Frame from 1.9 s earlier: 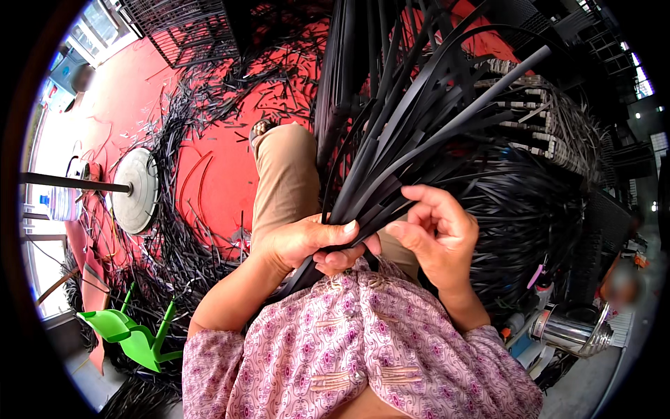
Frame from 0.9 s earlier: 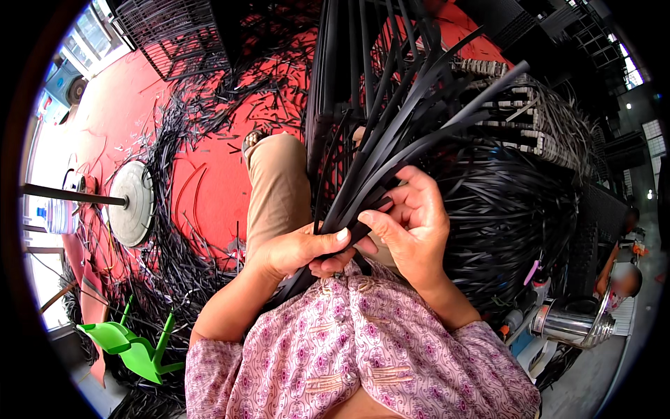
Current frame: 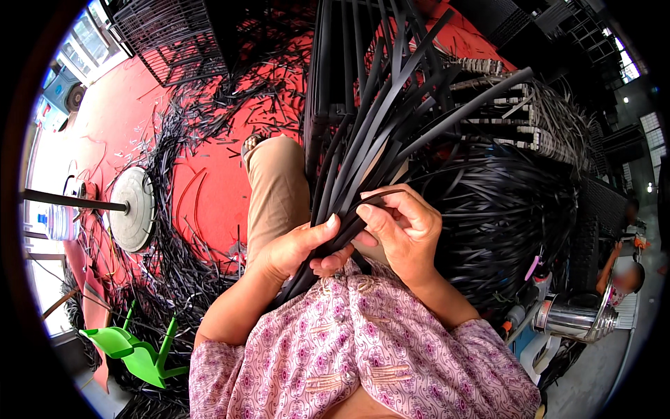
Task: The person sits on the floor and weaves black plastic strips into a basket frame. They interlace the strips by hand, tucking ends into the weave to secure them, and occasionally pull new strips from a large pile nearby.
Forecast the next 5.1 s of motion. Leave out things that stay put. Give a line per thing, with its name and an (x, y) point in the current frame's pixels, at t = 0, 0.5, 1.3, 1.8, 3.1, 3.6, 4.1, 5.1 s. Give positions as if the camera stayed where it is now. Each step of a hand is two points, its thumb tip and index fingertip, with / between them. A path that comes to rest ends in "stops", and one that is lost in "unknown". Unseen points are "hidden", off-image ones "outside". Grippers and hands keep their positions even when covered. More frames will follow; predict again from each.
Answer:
bundle of black plastic strips: (354, 180) (354, 180) (360, 183) (361, 187) (364, 195) (358, 213) (362, 215) (337, 200)
left hand: (331, 214)/(367, 244) (332, 216)/(364, 247) (336, 235)/(361, 255) (333, 237)/(357, 257) (343, 246)/(360, 261) (353, 252)/(359, 263) (351, 256)/(353, 254) (307, 234)/(340, 266)
right hand: (364, 207)/(367, 198) (379, 196)/(399, 156) (381, 203)/(390, 154) (397, 194)/(405, 181) (468, 164)/(484, 156) (366, 212)/(378, 188) (391, 183)/(391, 154) (465, 328)/(479, 312)

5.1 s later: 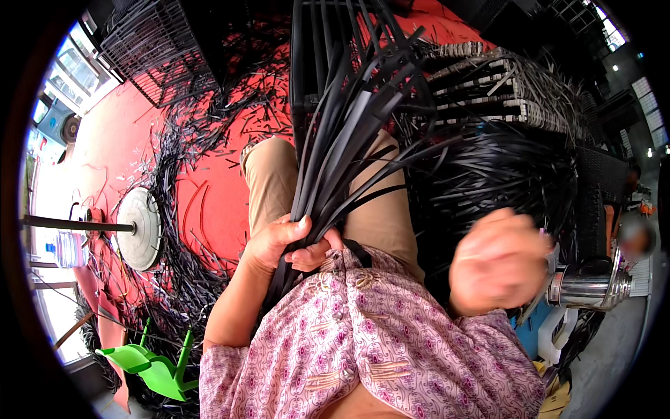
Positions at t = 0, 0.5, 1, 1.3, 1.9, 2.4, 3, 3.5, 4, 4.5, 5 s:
bundle of black plastic strips: (327, 183) (325, 183) (323, 177) (327, 179) (324, 179) (325, 176) (340, 190) (235, 192) (224, 201) (234, 211) (235, 210)
left hand: (301, 218)/(338, 248) (293, 217)/(336, 252) (282, 215)/(329, 256) (287, 224)/(330, 260) (292, 226)/(332, 256) (300, 224)/(330, 246) (331, 252)/(340, 257) (259, 257)/(256, 256) (193, 155)/(193, 129) (150, 174)/(163, 171) (169, 167)/(191, 166)
right hand: (459, 283)/(471, 266) (397, 180)/(379, 160) (386, 165)/(387, 158) (378, 152)/(374, 141) (375, 150)/(372, 143) (457, 94)/(450, 80) (341, 220)/(335, 156) (200, 191)/(205, 186) (203, 224)/(209, 228) (210, 212)/(208, 213) (214, 214)/(209, 218)

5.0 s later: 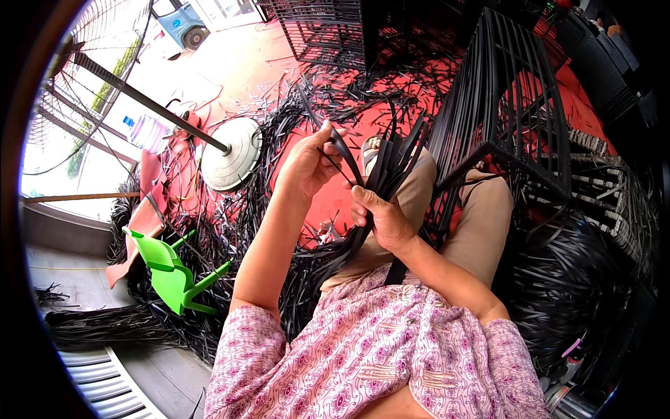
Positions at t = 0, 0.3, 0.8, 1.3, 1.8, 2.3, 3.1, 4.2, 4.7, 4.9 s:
bundle of black plastic strips: (375, 194) (370, 195) (374, 200) (375, 205) (373, 207) (373, 205) (366, 204) (367, 212) (367, 211) (367, 206)
left hand: (325, 121)/(346, 132) (348, 129)/(351, 139) (363, 126)/(373, 136) (169, 173)/(187, 182) (353, 198)/(358, 216) (321, 197)/(326, 216) (306, 145)/(335, 152) (267, 218)/(297, 219) (332, 215)/(333, 237) (341, 225)/(335, 240)
right hand: (356, 187)/(344, 187) (360, 181)/(339, 185) (380, 169)/(369, 182) (382, 167)/(372, 177) (370, 177)/(361, 176) (371, 174)/(364, 173) (344, 215)/(344, 229) (371, 175)/(363, 185) (368, 185)/(353, 181) (356, 191)/(350, 190)

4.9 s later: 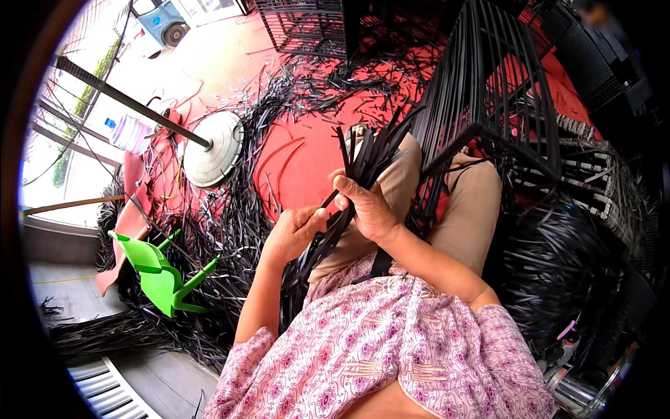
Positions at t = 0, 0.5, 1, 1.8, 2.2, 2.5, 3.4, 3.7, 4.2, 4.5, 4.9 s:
bundle of black plastic strips: (352, 194) (331, 206) (329, 209) (327, 211) (325, 196) (321, 192) (331, 199) (333, 174) (329, 181) stops
left hand: (326, 214)/(320, 230) (254, 135)/(295, 115) (361, 159)/(335, 156) (360, 172)/(347, 166) (318, 134)/(310, 140) (319, 106)/(306, 118) (364, 142)/(346, 139) (368, 135)/(365, 114) (351, 159)/(349, 145) (329, 112)/(329, 100) (323, 127)/(323, 123)
right hand: (340, 178)/(333, 177) (308, 221)/(307, 223) (303, 222)/(306, 224) (298, 219)/(303, 223) (299, 206)/(302, 207) (295, 206)/(296, 207) (311, 167)/(308, 169) (301, 170)/(308, 179) (302, 180)/(301, 177) (301, 191)/(305, 198) (299, 192)/(306, 200)

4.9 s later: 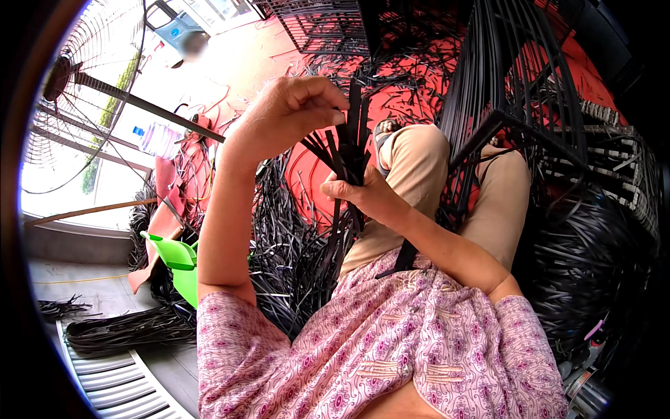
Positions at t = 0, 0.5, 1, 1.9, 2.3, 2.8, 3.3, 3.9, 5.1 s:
left hand: (343, 121)/(343, 118) (348, 112)/(350, 102) (341, 121)/(350, 105) (353, 107)/(359, 90) (353, 147)/(357, 142) (352, 121)/(362, 107) (401, 167)/(398, 87) (425, 171)/(430, 62) (376, 146)/(351, 140)
right hand: (325, 186)/(333, 194) (324, 194)/(331, 202) (325, 196)/(333, 202) (321, 200)/(331, 206) (321, 200)/(330, 206) (322, 198)/(328, 204) (327, 179)/(329, 183) (326, 189)/(329, 182) (330, 186)/(330, 189)

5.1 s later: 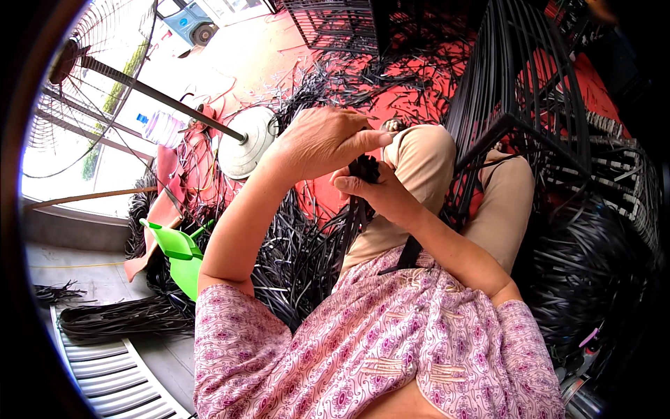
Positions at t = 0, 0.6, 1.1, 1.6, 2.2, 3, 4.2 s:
bundle of black plastic strips: (361, 180) (360, 182) (363, 188) (362, 215) (361, 218) (368, 207) (361, 144)
left hand: (387, 143)/(361, 136) (365, 112)/(390, 75) (405, 154)/(406, 150) (415, 199)/(412, 145) (415, 185)/(417, 149) (415, 168)/(403, 71) (376, 189)/(377, 177)
right hand: (338, 181)/(337, 184) (336, 191)/(329, 186) (338, 191)/(337, 187) (343, 191)/(341, 180) (342, 195)/(339, 185) (352, 170)/(349, 174) (346, 36)/(342, 38)

